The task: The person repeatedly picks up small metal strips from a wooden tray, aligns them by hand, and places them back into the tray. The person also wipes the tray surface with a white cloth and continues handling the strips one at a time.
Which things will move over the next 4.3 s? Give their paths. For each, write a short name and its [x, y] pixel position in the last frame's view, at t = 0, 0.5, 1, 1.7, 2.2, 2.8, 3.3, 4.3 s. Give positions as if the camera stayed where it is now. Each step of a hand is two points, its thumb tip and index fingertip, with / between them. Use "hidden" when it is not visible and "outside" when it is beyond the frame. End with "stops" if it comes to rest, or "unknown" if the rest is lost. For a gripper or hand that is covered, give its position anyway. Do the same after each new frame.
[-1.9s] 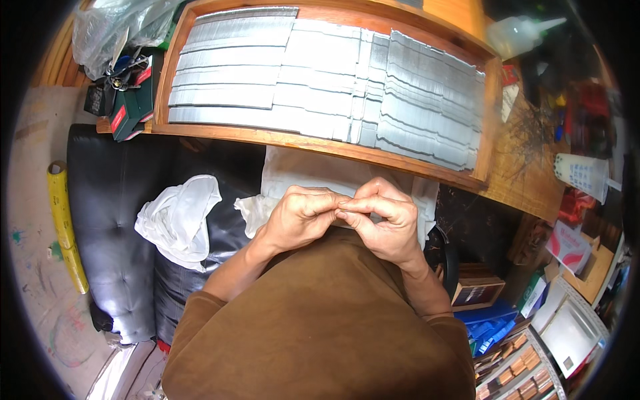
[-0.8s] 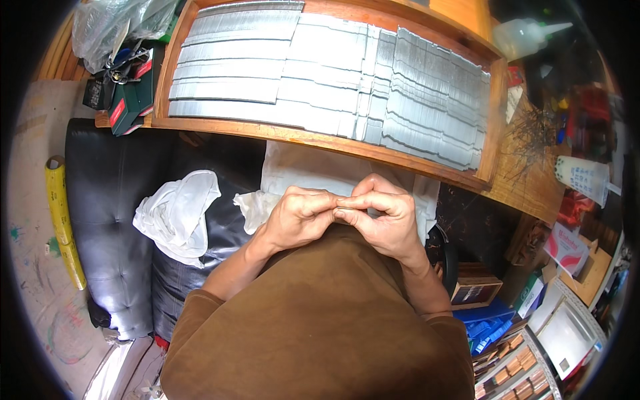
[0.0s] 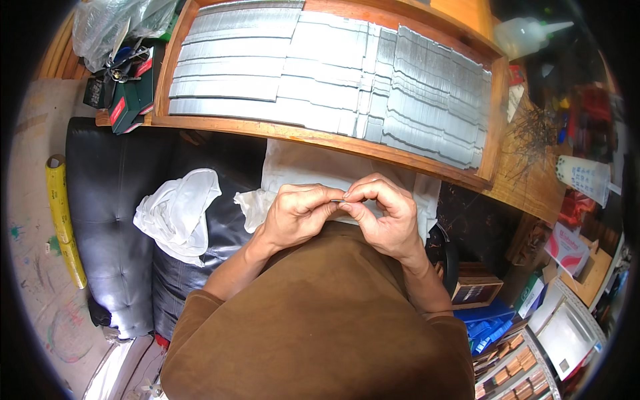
stack of thin metal strips: [337, 202] [338, 203] [340, 203] [338, 201] [347, 202] [350, 209] stops
left hand: [337, 205]/[345, 195] [340, 207]/[346, 197] [340, 205]/[347, 197] [337, 204]/[346, 196] [342, 201]/[355, 197] [351, 214]/[358, 202] stops
right hand: [345, 206]/[351, 201] [347, 205]/[353, 202] [348, 205]/[355, 202] [348, 202]/[353, 198] [573, 213]/[574, 207] [355, 214]/[360, 205] stops

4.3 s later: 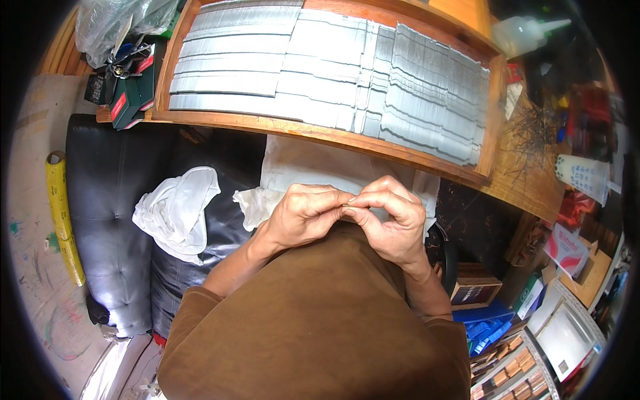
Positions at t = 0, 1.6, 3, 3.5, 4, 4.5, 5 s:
stack of thin metal strips: [343, 206] [343, 205] [405, 233] [534, 210] [387, 218] [364, 203] [347, 206]
left hand: [348, 212]/[356, 199] [346, 211]/[356, 197] [402, 234]/[423, 227] [514, 215]/[516, 212] [399, 202]/[399, 208] [365, 208]/[373, 200] [348, 211]/[357, 203]

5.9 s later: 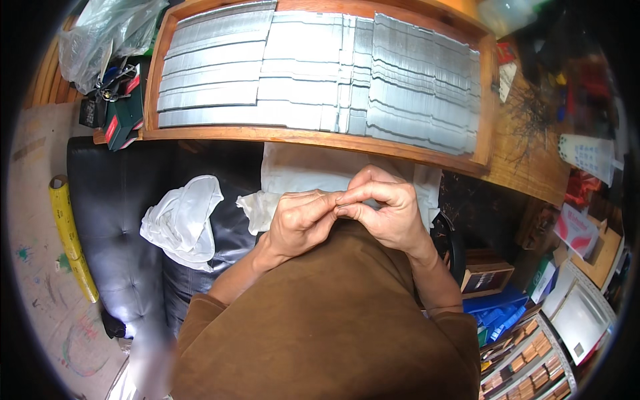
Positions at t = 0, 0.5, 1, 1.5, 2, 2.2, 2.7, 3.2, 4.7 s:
stack of thin metal strips: [336, 206] [340, 203] [340, 203] [343, 203] [346, 201] [345, 200] [351, 207] [349, 209] [339, 201]
left hand: [339, 208]/[348, 197] [341, 208]/[346, 197] [342, 207]/[346, 198] [345, 208]/[350, 198] [347, 204]/[353, 194] [344, 201]/[351, 193] [352, 212]/[360, 200] [351, 215]/[356, 204] [338, 204]/[345, 197]
right hand: [339, 210]/[343, 202] [346, 205]/[352, 196] [347, 205]/[354, 199] [349, 203]/[358, 199] [381, 203]/[386, 199] [548, 201]/[549, 202] [361, 209]/[364, 202] [354, 212]/[356, 203] [337, 202]/[336, 193]

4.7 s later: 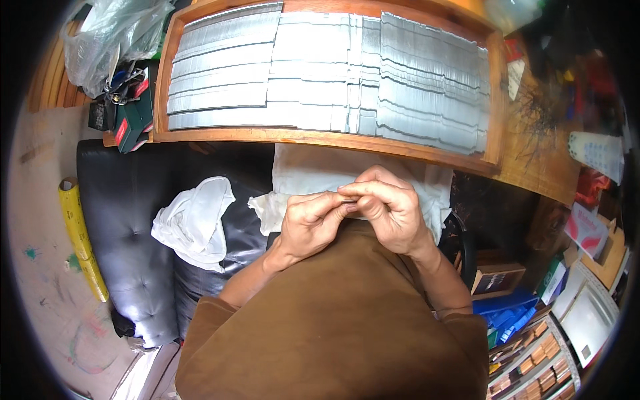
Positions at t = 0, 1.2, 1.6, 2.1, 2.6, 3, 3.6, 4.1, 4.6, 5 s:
stack of thin metal strips: [350, 202] [349, 204] [349, 206] [349, 206] [340, 188] [351, 203] [333, 203] stops
left hand: [349, 205]/[357, 198] [358, 212]/[358, 207] [354, 211]/[358, 202] [349, 208]/[359, 199] [349, 199]/[354, 191] [363, 173]/[367, 179] [340, 205]/[347, 195] stops
right hand: [348, 202]/[348, 194] [353, 207]/[355, 200] [352, 211]/[354, 202] [352, 211]/[354, 203] [345, 190]/[347, 181] [359, 163]/[354, 162] [336, 199]/[338, 192] [340, 208]/[337, 196] stops

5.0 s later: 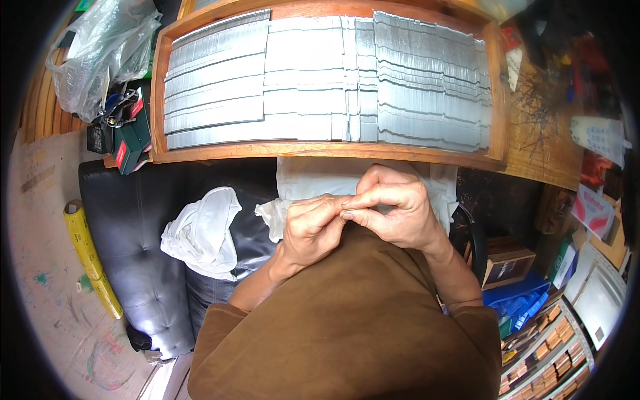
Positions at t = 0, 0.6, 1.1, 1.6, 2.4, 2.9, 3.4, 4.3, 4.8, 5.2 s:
stack of thin metal strips: [342, 210] [347, 210] [348, 210] [350, 209] [362, 201] [383, 210] [382, 214] [370, 216] stops
left hand: [347, 208]/[355, 199] [349, 210]/[357, 201] [352, 212]/[359, 201] [353, 210]/[360, 199] [359, 204]/[364, 196] [387, 217]/[391, 207] [391, 202]/[394, 209] [377, 201]/[380, 201] [373, 195]/[374, 201] [371, 199]/[374, 204]
right hand: [349, 214]/[347, 204] [352, 214]/[356, 207] [354, 212]/[360, 207] [357, 210]/[361, 205] [573, 163]/[572, 159] [396, 210]/[396, 203] [386, 178]/[381, 177] [373, 186]/[365, 181] [372, 182]/[370, 169] [371, 184]/[369, 172]

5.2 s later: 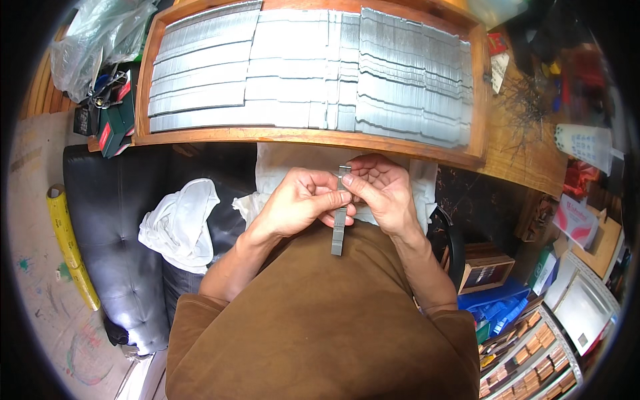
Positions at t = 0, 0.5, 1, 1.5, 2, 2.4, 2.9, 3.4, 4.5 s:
stack of thin metal strips: [341, 211] [341, 211] [343, 212] [345, 213] [348, 212] [354, 220] [351, 201] [347, 214] [344, 210]
left hand: [348, 193]/[351, 198] [347, 191]/[350, 199] [353, 198]/[355, 202] [353, 195]/[357, 200] [359, 198]/[361, 200] [366, 201]/[369, 205] [361, 173]/[362, 184] [357, 192]/[361, 195] [349, 187]/[356, 188]
right hand: [348, 178]/[347, 167] [349, 178]/[349, 167] [353, 181]/[351, 172] [365, 179]/[360, 177] [509, 175]/[503, 169] [370, 180]/[367, 175] [359, 161]/[353, 164] [354, 177]/[347, 171] [348, 172]/[346, 162]

